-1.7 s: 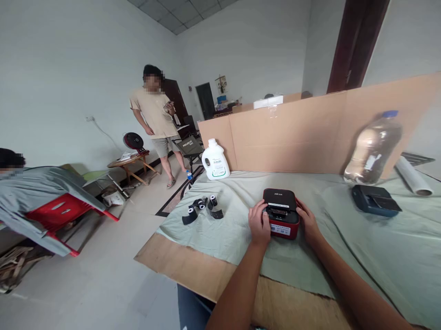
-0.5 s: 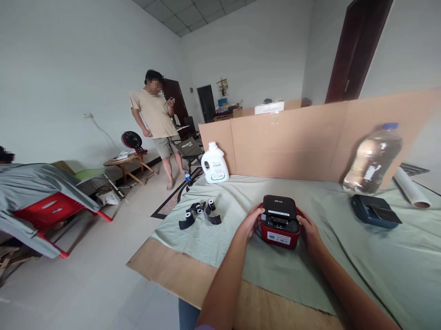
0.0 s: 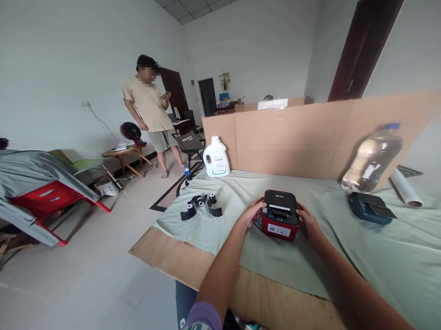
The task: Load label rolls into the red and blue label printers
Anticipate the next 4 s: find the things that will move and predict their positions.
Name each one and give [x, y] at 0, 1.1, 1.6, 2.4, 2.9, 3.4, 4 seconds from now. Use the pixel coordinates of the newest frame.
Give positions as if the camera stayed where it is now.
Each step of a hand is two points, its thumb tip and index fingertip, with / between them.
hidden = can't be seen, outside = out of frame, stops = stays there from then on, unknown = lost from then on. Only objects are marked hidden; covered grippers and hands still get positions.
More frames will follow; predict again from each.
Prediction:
red and black label printer: [280, 215] [277, 214] [225, 179] stops
dark blue label printer: [370, 208] [370, 208] [370, 208] [370, 208] [353, 208] [336, 209] [279, 214]
left hand: [267, 205]/[267, 198] [263, 207]/[263, 202] [217, 174]/[218, 174] [227, 210]/[232, 204] [254, 258]/[259, 242] [256, 262]/[260, 244] [268, 216]/[275, 212]
right hand: [296, 209]/[292, 200] [280, 230]/[286, 213] [226, 185]/[229, 174] [300, 220]/[299, 215] unknown

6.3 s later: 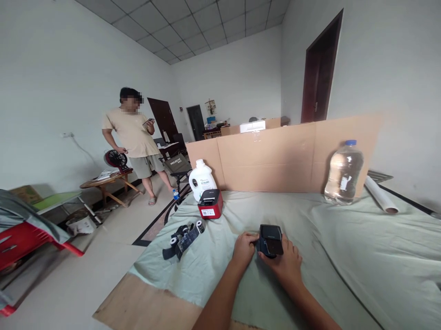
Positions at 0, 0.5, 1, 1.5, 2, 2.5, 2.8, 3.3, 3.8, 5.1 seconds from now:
dark blue label printer: [270, 240] [269, 239] [270, 240] [269, 240] [271, 239] [272, 236] [272, 235] [266, 235] [271, 234] [269, 231]
black label roll with white core: hidden hidden hidden hidden hidden hidden hidden hidden [266, 214] [206, 247]
left hand: [252, 242]/[261, 236] [251, 243]/[261, 235] [250, 243]/[261, 234] [251, 241]/[260, 232] [257, 234]/[261, 222] [272, 231]/[274, 231] [273, 236]/[275, 235] [269, 235]/[270, 230] [263, 220]/[264, 211] [199, 225]/[197, 219]

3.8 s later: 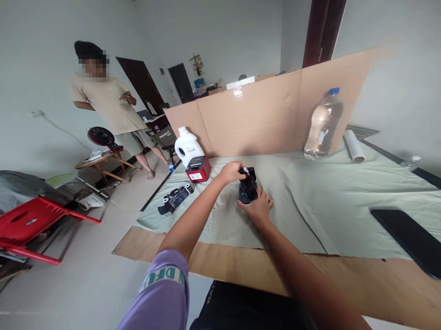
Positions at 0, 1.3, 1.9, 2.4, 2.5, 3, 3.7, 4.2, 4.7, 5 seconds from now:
dark blue label printer: [248, 187] [247, 186] [245, 184] [245, 184] [245, 184] [245, 184] [246, 192] [251, 194] [289, 168] [313, 170]
black label roll with white core: [188, 190] [186, 185] [242, 192] [256, 183] [253, 182] [248, 188] hidden hidden hidden hidden
black label roll with white core: [244, 171] [194, 202] stops
left hand: [242, 177]/[243, 170] [187, 187]/[185, 183] [248, 200]/[252, 194] [245, 201]/[250, 191] [245, 201]/[249, 191] [248, 207]/[253, 196] [249, 207]/[257, 198] [247, 206]/[246, 187] [284, 182]/[277, 162] [309, 181]/[303, 163]
right hand: [241, 200]/[258, 187] [241, 199]/[258, 186] [248, 198]/[246, 187] [255, 185]/[255, 181] [254, 183]/[252, 179] [252, 185]/[248, 182] [255, 186]/[251, 186] [250, 186]/[253, 181] unknown

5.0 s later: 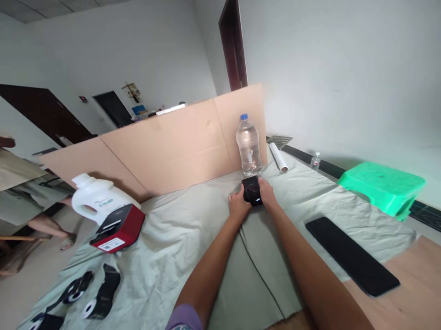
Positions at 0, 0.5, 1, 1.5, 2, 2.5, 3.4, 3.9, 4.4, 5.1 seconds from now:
red and black label printer: [118, 229] [118, 229] [118, 229] [124, 212] [177, 248] [179, 254] [175, 257] [166, 267] [162, 268] [143, 282]
left hand: [251, 203]/[242, 185] [182, 213]/[176, 200] [98, 234]/[100, 230] [98, 222]/[106, 212] [155, 275]/[159, 246] [160, 274]/[163, 249] [155, 266]/[165, 260] [154, 271]/[164, 256] [157, 269]/[164, 255] [159, 269]/[160, 248]
right hand: [260, 179]/[253, 182] [241, 187]/[249, 177] [110, 245]/[124, 217] [112, 234]/[131, 202] [175, 278]/[185, 233] [184, 276]/[196, 233] [187, 274]/[196, 234] [186, 268]/[193, 232] [174, 236]/[188, 243] [189, 237]/[185, 238]

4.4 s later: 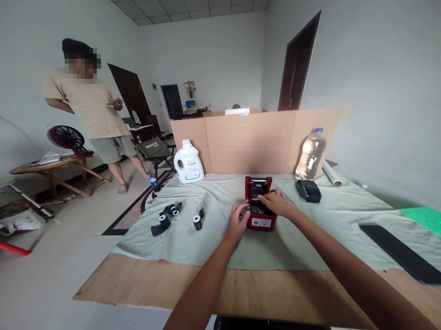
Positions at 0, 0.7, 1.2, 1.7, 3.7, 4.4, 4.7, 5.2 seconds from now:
red and black label printer: [260, 207] [258, 207] [253, 208] [250, 204] [270, 201] stops
black label roll with white core: [198, 221] [198, 221] [198, 221] [198, 221] [237, 202] [236, 204] [238, 205] [252, 194]
black label roll with white core: hidden hidden [253, 194] [191, 191] [198, 198] stops
right hand: [258, 195]/[262, 206] [262, 202]/[257, 202] [254, 195]/[253, 193] [189, 191]/[191, 188] [236, 206]/[236, 198] [241, 198]/[245, 204] [241, 206]/[242, 207] [254, 201]/[250, 197]

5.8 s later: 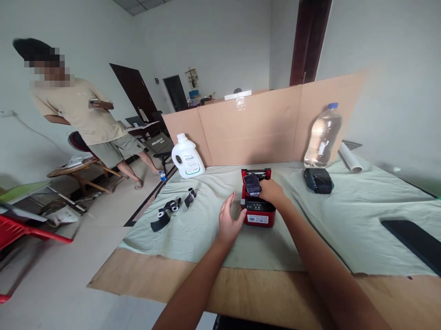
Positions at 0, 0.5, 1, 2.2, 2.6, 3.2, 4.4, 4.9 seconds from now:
red and black label printer: [258, 202] [258, 202] [255, 202] [255, 201] [255, 200] [256, 202] [257, 203] [206, 181]
black label roll with white core: [254, 188] [252, 198] [255, 202] hidden hidden hidden hidden hidden
left hand: [243, 209]/[233, 193] [247, 204]/[245, 192] [248, 208]/[254, 206] [245, 196]/[241, 193] [243, 193]/[243, 195] [243, 195]/[241, 195] [207, 202]/[206, 192] [207, 179]/[210, 177]
right hand: [258, 194]/[257, 190] [258, 200]/[259, 204] [267, 174]/[267, 168] [271, 196]/[267, 189] [272, 194]/[266, 189] [271, 195]/[267, 189] [273, 206]/[271, 191] [219, 195]/[223, 175]

